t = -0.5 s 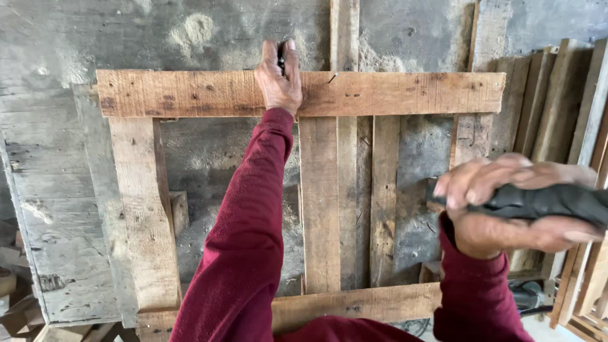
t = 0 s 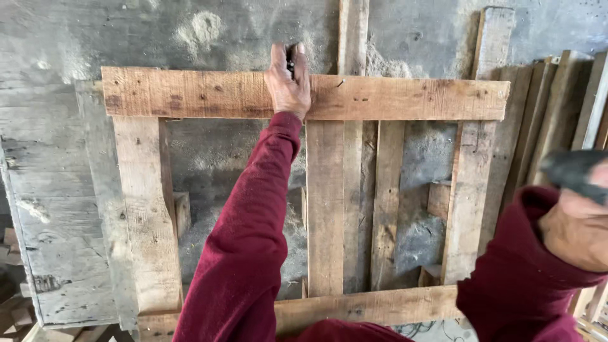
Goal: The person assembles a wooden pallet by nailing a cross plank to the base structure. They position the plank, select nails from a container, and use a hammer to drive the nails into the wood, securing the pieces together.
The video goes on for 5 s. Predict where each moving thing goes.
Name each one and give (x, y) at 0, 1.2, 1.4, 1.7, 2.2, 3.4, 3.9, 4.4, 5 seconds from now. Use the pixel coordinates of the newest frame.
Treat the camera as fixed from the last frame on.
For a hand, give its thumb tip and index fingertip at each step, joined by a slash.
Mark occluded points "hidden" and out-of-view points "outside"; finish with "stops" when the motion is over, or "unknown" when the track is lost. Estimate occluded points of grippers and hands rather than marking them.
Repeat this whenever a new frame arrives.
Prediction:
claw hammer with black grip: (576, 173) (373, 135) (382, 138) (367, 171) (390, 303) (503, 257) (495, 253) stops
pale grey weathered plank: hidden (590, 229) (590, 229) (590, 229) (590, 229) (590, 229) outside outside (425, 209)
reddish-brown plank: hidden (578, 218) (578, 218) (578, 218) (578, 218) (578, 218) (578, 218) (587, 211) (391, 205)
small bunch of nails: (290, 63) (286, 59) (285, 54) hidden hidden (464, 292) (513, 288) hidden hidden
left hand: (298, 48)/(294, 54) (292, 47)/(289, 54) (291, 51)/(284, 55) (285, 86)/(286, 84) outside (482, 299)/(466, 298) (525, 295)/(518, 289) (541, 263)/(519, 259) (462, 262)/(444, 247)
right hand: (551, 201)/(525, 178) (392, 164)/(385, 156) (379, 178)/(372, 178) (382, 222)/(372, 221) (401, 341)/(403, 334) (499, 306)/(519, 292) (560, 302)/(591, 288) (607, 338)/(595, 305) (514, 307)/(510, 277)

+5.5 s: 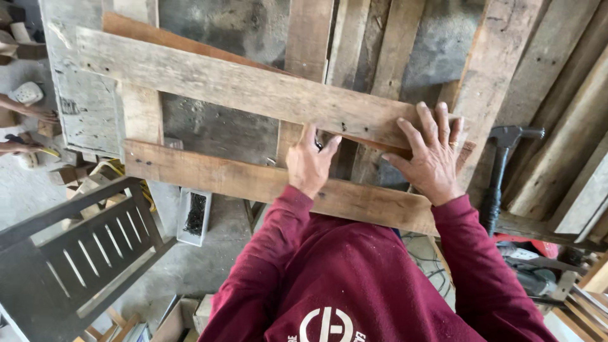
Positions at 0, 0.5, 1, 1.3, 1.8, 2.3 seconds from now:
pale grey weathered plank: (266, 92) (304, 89) outside (330, 4) (329, 8) (343, 15)
reddish-brown plank: (271, 70) (279, 117) (279, 117) (279, 117) (279, 117) (279, 110)
left hand: (337, 140)/(317, 120) (305, 110)/(306, 55) (345, 38)/outside (344, 54)/outside (347, 53)/outside (349, 146)/(353, 84)
right hand: (388, 158)/(404, 121) (465, 134)/(482, 128) (511, 35)/(538, 22) (519, 36)/(533, 32) (515, 47)/(521, 45) (495, 137)/(503, 128)

